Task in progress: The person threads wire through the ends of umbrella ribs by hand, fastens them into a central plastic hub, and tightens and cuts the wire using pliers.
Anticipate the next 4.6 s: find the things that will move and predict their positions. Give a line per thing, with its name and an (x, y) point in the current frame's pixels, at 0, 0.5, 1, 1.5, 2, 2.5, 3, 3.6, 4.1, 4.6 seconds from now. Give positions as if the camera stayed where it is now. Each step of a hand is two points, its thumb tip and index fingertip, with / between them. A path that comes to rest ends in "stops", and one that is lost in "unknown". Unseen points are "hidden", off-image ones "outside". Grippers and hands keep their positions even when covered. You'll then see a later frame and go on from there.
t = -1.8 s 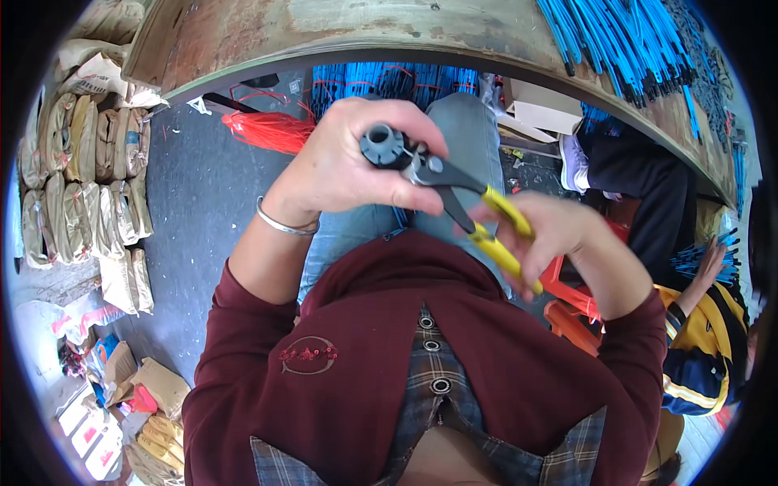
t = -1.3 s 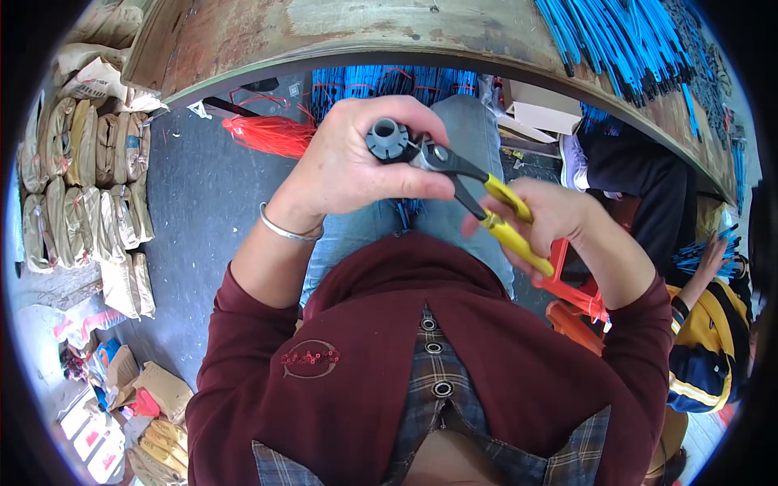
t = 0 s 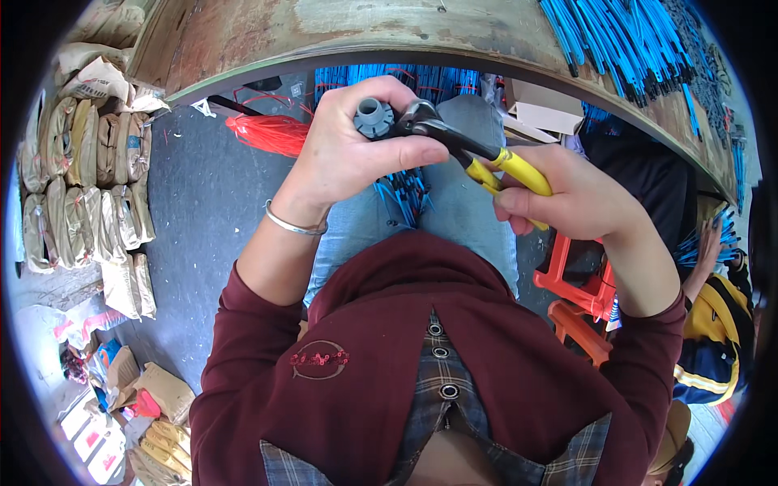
yellow-handled pliers: (472, 154) (476, 140) (487, 125) (466, 131) (467, 188) (488, 182) (480, 194) (493, 171) (495, 175) (476, 97)
bundle of blue umbrella ribs: (396, 180) (402, 169) (398, 168) (396, 166) (399, 172) (412, 167) (410, 164) (414, 174) (413, 177) (392, 164)
left hand: (436, 154)/(418, 121) (440, 139)/(423, 97) (422, 159)/(417, 105) (429, 149)/(415, 109) (437, 207)/(442, 147) (451, 203)/(451, 153) (447, 196)/(445, 148) (457, 181)/(445, 141) (450, 177)/(438, 140) (400, 171)/(414, 81)
right hand: (505, 198)/(497, 189) (501, 186)/(495, 169) (516, 138)/(500, 98) (504, 159)/(486, 120) (506, 230)/(485, 150) (520, 247)/(499, 176) (516, 264)/(473, 197) (524, 200)/(496, 153) (521, 215)/(504, 175) (503, 136)/(494, 103)

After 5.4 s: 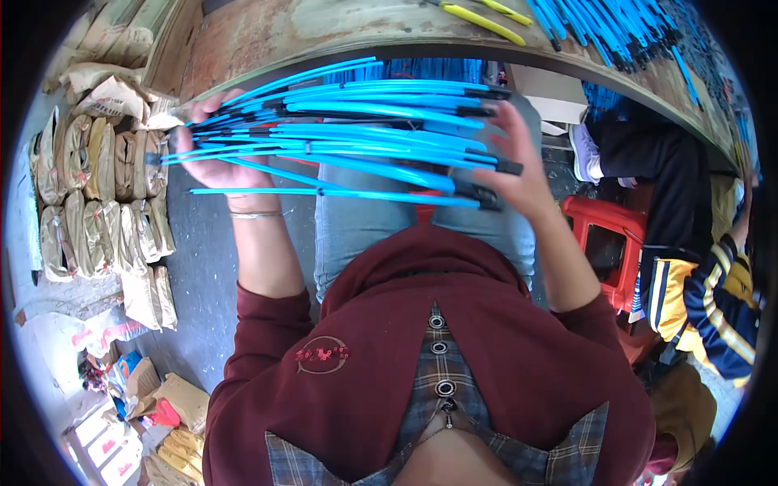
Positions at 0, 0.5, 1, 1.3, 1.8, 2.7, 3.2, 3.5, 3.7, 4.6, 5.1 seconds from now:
bundle of blue umbrella ribs: (346, 136) (464, 134) (442, 193) (452, 199) (445, 203) (458, 190) (450, 202) (451, 230) (453, 224) (445, 200) (448, 194)
left hand: (185, 132)/(198, 113) (375, 96)/(409, 99) (390, 157)/(399, 148) (417, 187)/(427, 181) (431, 187)/(435, 188) (448, 165)/(454, 171) (425, 178)/(432, 187) (417, 227)/(420, 226) (420, 228)/(422, 226) (407, 170)/(414, 176) (418, 170)/(425, 177)
right hand: (477, 157)/(497, 104) (454, 166)/(478, 89) (449, 201)/(439, 169) (443, 201)/(441, 157) (438, 202)/(455, 141) (442, 166)/(486, 107) (452, 184)/(463, 146) (468, 226)/(464, 211) (462, 212)/(459, 198) (447, 173)/(453, 154) (460, 158)/(471, 147)

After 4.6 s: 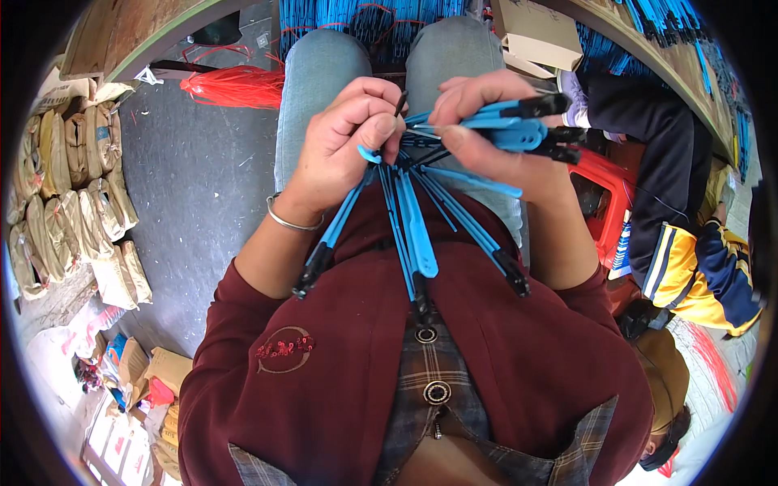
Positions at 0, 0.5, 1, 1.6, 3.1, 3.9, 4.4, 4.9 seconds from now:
bundle of blue umbrella ribs: (444, 164) (448, 156) (448, 143) (448, 145) (403, 70) (356, 141) (382, 115) (385, 132)
left hand: (391, 121)/(399, 129) (406, 121)/(413, 130) (410, 108)/(416, 116) (406, 109)/(413, 118) (405, 100)/(395, 53) (360, 159)/(372, 115) (385, 119)/(387, 91) (385, 141)/(385, 127)
right hand: (449, 130)/(460, 106) (468, 111)/(484, 98) (464, 95)/(477, 82) (464, 95)/(474, 84) (395, 63)/(413, 40) (394, 153)/(385, 88) (396, 121)/(400, 103) (388, 143)/(393, 123)

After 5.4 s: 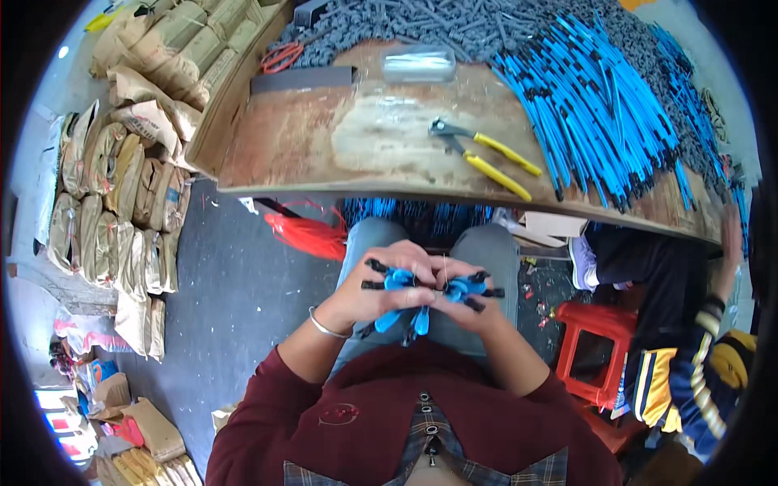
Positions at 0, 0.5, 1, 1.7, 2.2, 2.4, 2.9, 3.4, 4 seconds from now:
bundle of blue umbrella ribs: (423, 295) (405, 276) (407, 269) (390, 306) (391, 297) (391, 295) (391, 293) (395, 282) (429, 315)
gray notched plastic hub: hidden hidden hidden (392, 268) (397, 274) (397, 274) (398, 275) (402, 268) (428, 298)
left hand: (428, 304)/(429, 286) (385, 12)/outside (354, 11)/(364, 2) (380, 276)/(392, 241) (383, 281)/(403, 258) (384, 278)/(402, 259) (367, 293)/(402, 258) (392, 295)/(401, 258) (423, 311)/(429, 289)
right hand: (424, 298)/(435, 284) (427, 285)/(427, 264) (429, 277)/(427, 255) (405, 318)/(406, 295) (402, 310)/(407, 283) (403, 306)/(408, 280) (402, 302)/(410, 268) (400, 300)/(414, 259) (447, 299)/(445, 291)

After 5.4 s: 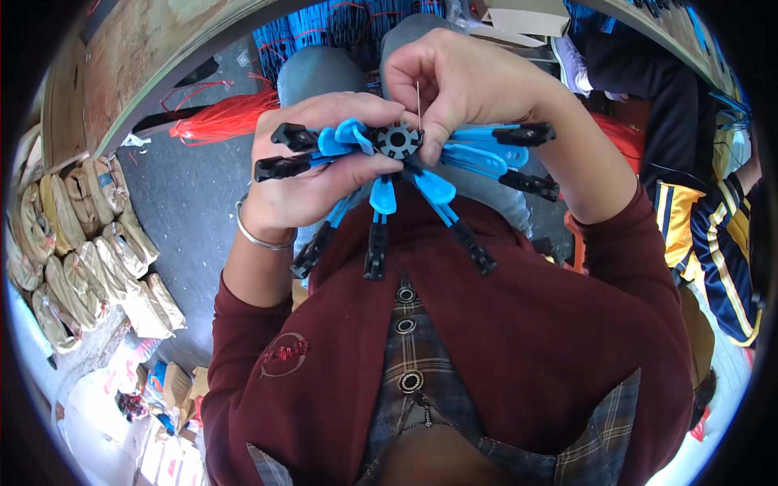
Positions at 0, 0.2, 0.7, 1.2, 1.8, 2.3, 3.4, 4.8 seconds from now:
bundle of blue umbrella ribs: (407, 170) (398, 141) (388, 178) (356, 129) (336, 130) (339, 134) (362, 123) (338, 124)
gray notched plastic hub: (397, 141) (390, 111) (385, 154) (369, 110) (343, 128) (346, 136) (356, 127) (341, 131)
left hand: (395, 158)/(390, 111) (395, 141)/(376, 94) (372, 144)/(379, 63) (273, 155)/(249, 104) (369, 144)/(328, 124) (369, 147)/(340, 117) (390, 138)/(371, 115) (373, 137)/(368, 121)
right hand: (416, 159)/(422, 110) (404, 130)/(424, 91) (415, 180)/(356, 128) (379, 160)/(361, 89) (372, 130)/(386, 78) (372, 152)/(351, 120) (405, 133)/(393, 106) outside

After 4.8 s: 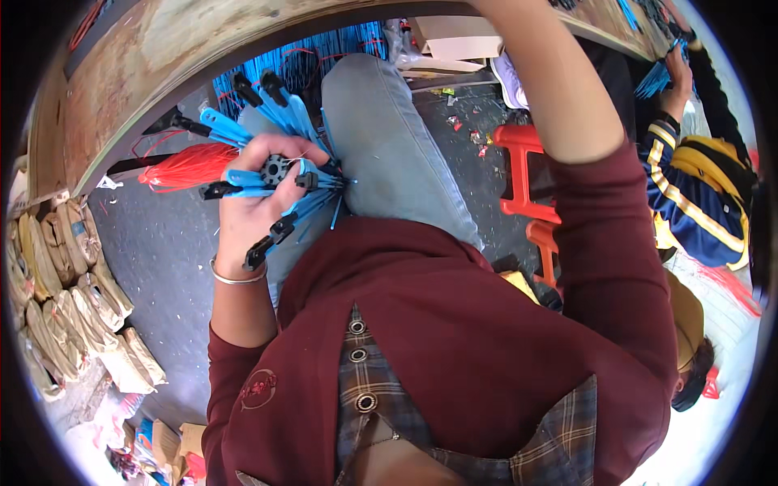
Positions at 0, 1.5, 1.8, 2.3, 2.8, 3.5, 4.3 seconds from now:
yellow-handled pliers: hidden (381, 130) (406, 183) (401, 181) (398, 172) (393, 153) (414, 163)
bundle of blue umbrella ribs: (274, 164) (297, 144) (300, 172) (300, 158) (300, 161) (304, 157) (312, 175)
gray notched plastic hub: (276, 170) (291, 155) (298, 180) (296, 166) (297, 167) (297, 163) (305, 184)
left hand: (304, 172)/(298, 158) (334, 176)/(309, 139) (338, 217)/(330, 169) (334, 205)/(328, 157) (337, 203)/(330, 155) (344, 189)/(327, 152) (348, 218)/(337, 173)
right hand: outside (404, 139)/(374, 124) (456, 207)/(396, 168) (454, 220)/(402, 182) (447, 202)/(396, 160) (437, 177)/(389, 134) (457, 180)/(446, 176)

